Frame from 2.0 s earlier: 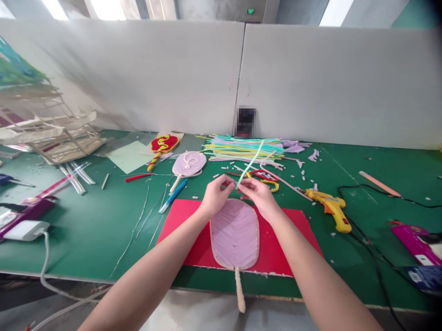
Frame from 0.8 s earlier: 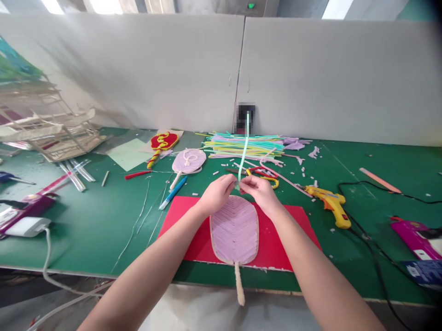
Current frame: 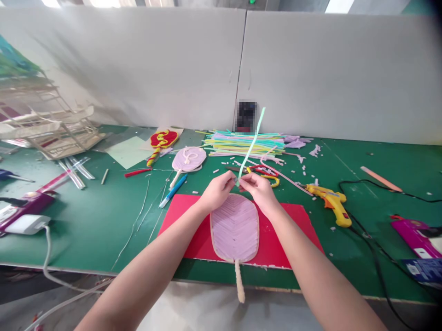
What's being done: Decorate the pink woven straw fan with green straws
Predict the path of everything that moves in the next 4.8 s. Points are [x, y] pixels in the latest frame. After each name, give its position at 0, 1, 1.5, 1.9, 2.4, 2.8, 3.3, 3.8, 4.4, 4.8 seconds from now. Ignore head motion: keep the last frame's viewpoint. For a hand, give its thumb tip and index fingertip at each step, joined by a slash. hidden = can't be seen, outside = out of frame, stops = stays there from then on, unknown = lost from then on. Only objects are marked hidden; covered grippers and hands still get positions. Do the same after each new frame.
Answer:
light green straw: [252, 146] [234, 155] [234, 158] stops

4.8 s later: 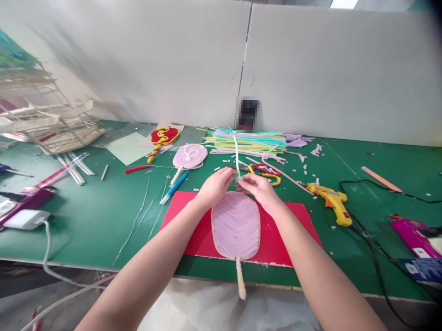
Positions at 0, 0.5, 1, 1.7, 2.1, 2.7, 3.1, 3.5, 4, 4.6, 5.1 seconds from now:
light green straw: [237, 156] [254, 150] [213, 150] [237, 151] [284, 171] [288, 173] [284, 171] [284, 171] [281, 171] [278, 168] [278, 167]
left hand: [235, 177]/[238, 178] [234, 175]/[237, 173] [217, 165]/[223, 170] [241, 182]/[237, 186] [229, 166]/[237, 172] [233, 169]/[228, 186] [239, 177]/[231, 181] [237, 179]/[230, 182] [233, 175]/[230, 178] [238, 179]/[239, 178] [237, 178]/[239, 178]
right hand: [239, 181]/[239, 181] [251, 171]/[249, 171] [238, 194]/[237, 195] [242, 178]/[238, 177] [264, 163]/[260, 163] [263, 164]/[259, 164] [262, 165]/[258, 164] [260, 166]/[255, 166] [255, 168]/[250, 170] [244, 175]/[240, 179] [245, 174]/[241, 180]

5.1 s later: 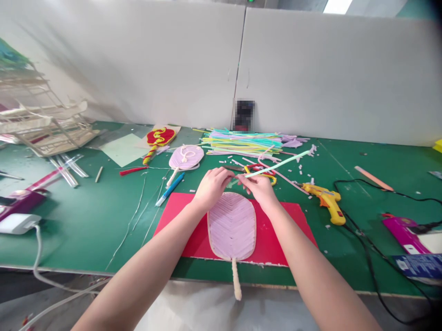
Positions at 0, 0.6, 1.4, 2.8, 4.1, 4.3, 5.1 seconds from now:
left hand: [232, 179]/[234, 178] [233, 179]/[233, 178] [232, 180]/[232, 180] [216, 172]/[216, 171] [232, 179]/[232, 178] stops
right hand: [240, 175]/[237, 180] [240, 175]/[237, 181] [240, 176]/[237, 182] [250, 168]/[244, 170] [240, 175]/[235, 177] stops

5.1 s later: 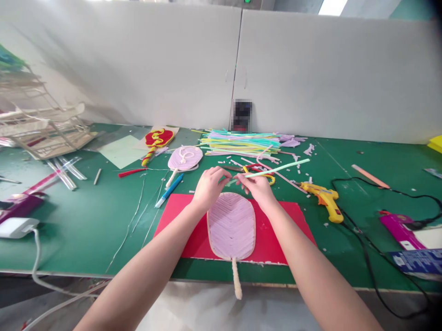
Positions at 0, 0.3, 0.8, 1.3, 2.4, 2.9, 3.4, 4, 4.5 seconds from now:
light green straw: [271, 171] [271, 172] [274, 173] [270, 175] [257, 173] [248, 170] [244, 170] [245, 169] [269, 167]
left hand: [230, 180]/[230, 179] [228, 178]/[230, 178] [222, 172]/[223, 168] [231, 174]/[234, 182] [232, 175]/[232, 186] [230, 175]/[231, 185] [229, 174]/[230, 184] [229, 173]/[230, 182] [235, 177]/[234, 187]
right hand: [240, 175]/[234, 178] [241, 173]/[236, 176] [250, 167]/[245, 169] [244, 171]/[237, 172] [245, 169]/[240, 182] [239, 178]/[231, 174] [242, 176]/[235, 181] [243, 174]/[235, 182] [245, 170]/[241, 175]

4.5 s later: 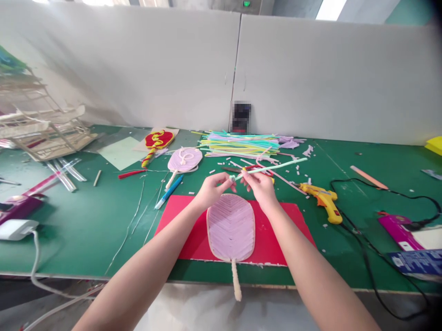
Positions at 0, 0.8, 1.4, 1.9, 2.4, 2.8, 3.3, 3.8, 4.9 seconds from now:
light green straw: [268, 168] [270, 166] [257, 166] [254, 169] [259, 170] [261, 171] [253, 167] [235, 180] [227, 209]
left hand: [234, 179]/[234, 189] [234, 178]/[233, 185] [235, 178]/[233, 187] [235, 179]/[234, 188] [236, 181]/[234, 190] [236, 181]/[233, 189] [233, 178]/[235, 176] [222, 168]/[224, 174] [238, 186]/[241, 194]
right hand: [244, 171]/[240, 176] [244, 172]/[241, 179] [255, 166]/[250, 174] [254, 166]/[250, 172] [268, 162]/[263, 168] [276, 161]/[271, 167] [267, 161]/[263, 166] [270, 161]/[251, 174] [238, 181]/[238, 184]

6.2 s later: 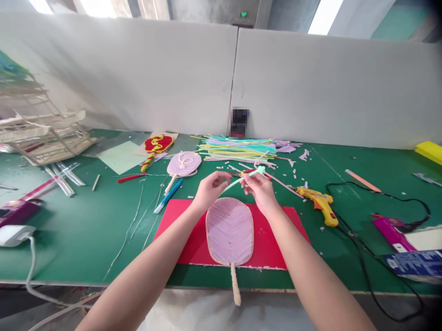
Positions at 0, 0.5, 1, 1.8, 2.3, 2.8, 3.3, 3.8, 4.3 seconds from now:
light green straw: [236, 182] [227, 196] [229, 194] [228, 195] [228, 196] [228, 195] [231, 197] [228, 198] [235, 199]
left hand: [230, 183]/[232, 179] [233, 190]/[238, 189] [232, 189]/[238, 187] [232, 189]/[238, 189] [232, 189]/[238, 189] [233, 190]/[237, 189] [232, 193]/[236, 194] [231, 193]/[234, 194] [233, 191]/[232, 192]
right hand: [245, 176]/[243, 179] [240, 178]/[239, 181] [241, 178]/[240, 180] [239, 179]/[238, 180] [242, 176]/[239, 179] [240, 178]/[239, 181] [238, 181]/[238, 185] [234, 184]/[234, 187] [233, 183]/[233, 184]

